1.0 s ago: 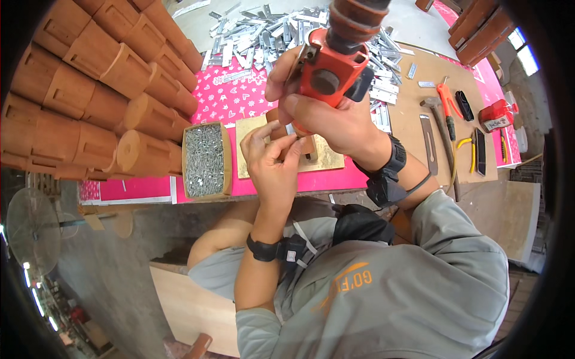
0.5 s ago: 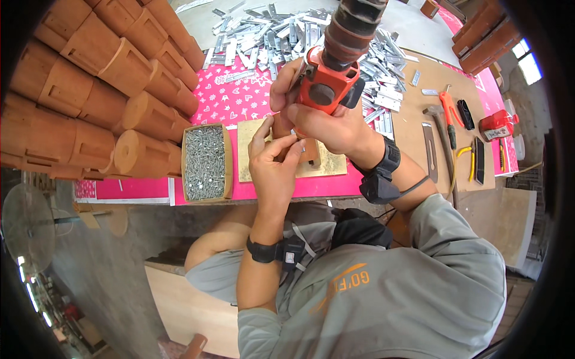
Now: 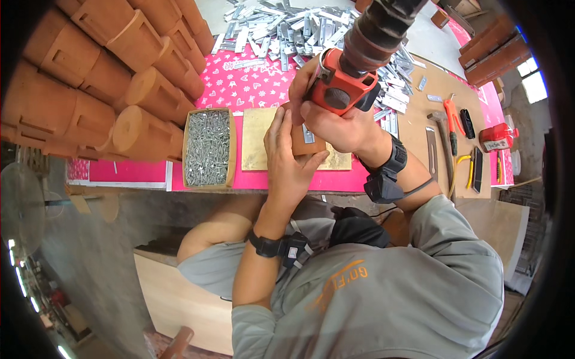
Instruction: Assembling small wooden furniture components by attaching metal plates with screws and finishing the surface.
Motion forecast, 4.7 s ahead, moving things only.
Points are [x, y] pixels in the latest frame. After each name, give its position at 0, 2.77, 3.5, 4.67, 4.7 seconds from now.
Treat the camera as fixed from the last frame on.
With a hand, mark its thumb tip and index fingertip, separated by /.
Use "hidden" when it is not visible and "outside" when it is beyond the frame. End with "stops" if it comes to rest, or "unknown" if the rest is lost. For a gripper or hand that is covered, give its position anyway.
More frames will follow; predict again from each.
red pneumatic screwdriver: [341, 86] [399, 80] [390, 64] [385, 62] [384, 62]
small screw: hidden hidden [306, 153] [316, 140] [316, 136]
left hand: [324, 155]/[287, 111] [255, 128]/[249, 119] [304, 160]/[303, 151] [319, 145]/[311, 140] [318, 142]/[310, 136]
right hand: [303, 111]/[296, 92] [387, 74]/[389, 64] [350, 86]/[325, 52] [346, 82]/[330, 49] [342, 80]/[328, 47]

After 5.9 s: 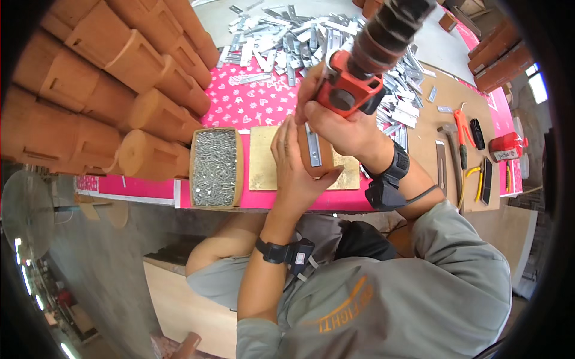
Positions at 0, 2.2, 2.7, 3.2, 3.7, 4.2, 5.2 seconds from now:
red pneumatic screwdriver: [347, 90] hidden hidden hidden hidden hidden [368, 118]
grooved wooden cylinder: [314, 149] hidden hidden hidden hidden hidden [298, 145]

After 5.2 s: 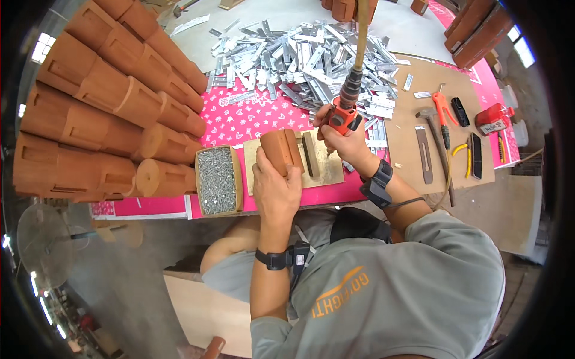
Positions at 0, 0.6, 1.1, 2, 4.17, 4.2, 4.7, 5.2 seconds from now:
red pneumatic screwdriver: [341, 118] [347, 118] [349, 129] [340, 123] [337, 120] [335, 120] [347, 116] [346, 109]
grooved wooden cylinder: [282, 152] [295, 155] [290, 155] stops
metal plate: hidden hidden hidden [280, 118] [293, 152] stops
left hand: [293, 165]/[257, 149] [304, 160]/[275, 144] [275, 116]/[250, 105] [283, 117]/[272, 99] [230, 182]/[226, 175] [230, 182]/[227, 176] [220, 179]/[218, 176] [289, 184]/[289, 177]
right hand: [322, 130]/[318, 118] [328, 124]/[327, 113] [326, 135]/[324, 123] [320, 132]/[320, 121] [318, 128]/[316, 116] [318, 129]/[315, 117] [324, 126]/[320, 113] [306, 137]/[288, 106]

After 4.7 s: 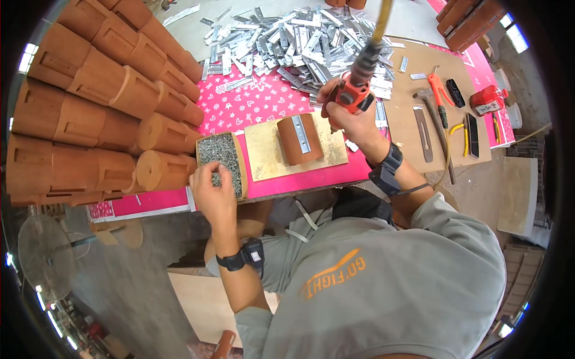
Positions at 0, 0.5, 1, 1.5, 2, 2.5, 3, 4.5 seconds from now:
red pneumatic screwdriver: [350, 96] [360, 85] [359, 88] [359, 94] [353, 107] [337, 109] [341, 108] [342, 110]
small screw: hidden [296, 160] [298, 160] [306, 158] [305, 147] [305, 144] [307, 145] [310, 147]
left hand: [222, 167]/[219, 164] [295, 167]/[294, 160] [300, 165]/[297, 158] [308, 164]/[302, 158] [314, 155]/[307, 150] [315, 151]/[305, 141] stops
right hand: [327, 106]/[323, 94] [322, 114]/[301, 83] [323, 114]/[301, 86] [321, 124]/[304, 93] [315, 125]/[309, 101] [306, 123]/[299, 109] [314, 127]/[301, 105] [317, 125]/[308, 103]

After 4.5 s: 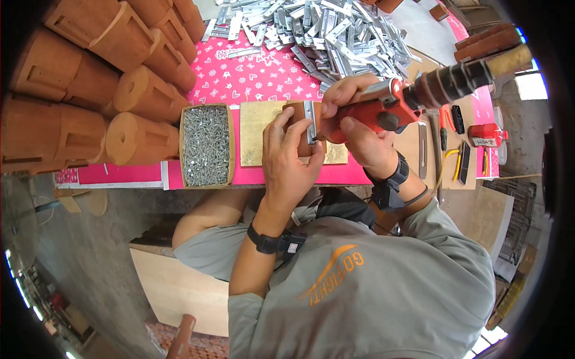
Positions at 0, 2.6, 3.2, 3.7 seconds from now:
red pneumatic screwdriver: [377, 113] [347, 76] [380, 121] [383, 122]
left hand: [317, 142]/[309, 131] [305, 151]/[302, 147] [310, 173]/[305, 162] [298, 175]/[295, 168]
right hand: [343, 122]/[343, 95] [347, 74]/[337, 56] [356, 138]/[349, 108] [351, 138]/[343, 106]

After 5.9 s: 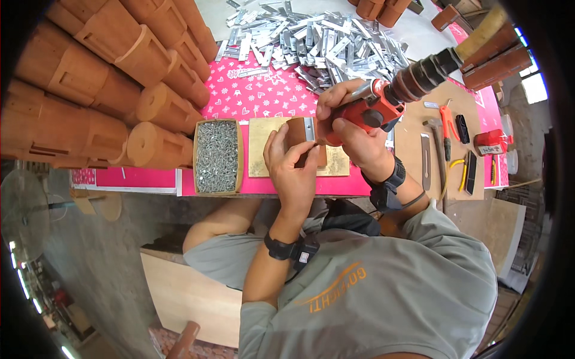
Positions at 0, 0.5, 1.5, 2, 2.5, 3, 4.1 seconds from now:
red pneumatic screwdriver: [367, 111] [363, 113] [348, 100] [385, 97] [357, 100] hidden hidden
grooved wooden cylinder: [305, 139] [305, 140] [305, 139] [308, 141] [303, 154] stops
left hand: [314, 151]/[310, 143] [316, 153]/[310, 142] [325, 160]/[298, 135] [317, 163]/[295, 138] [247, 142]/[244, 148] [237, 126]/[231, 122] [258, 147]/[260, 143]
right hand: [334, 124]/[330, 102] [332, 128]/[327, 103] [321, 118]/[315, 97] [358, 107]/[352, 88] [345, 114]/[341, 101] [302, 91]/[297, 77] [305, 94]/[300, 79]

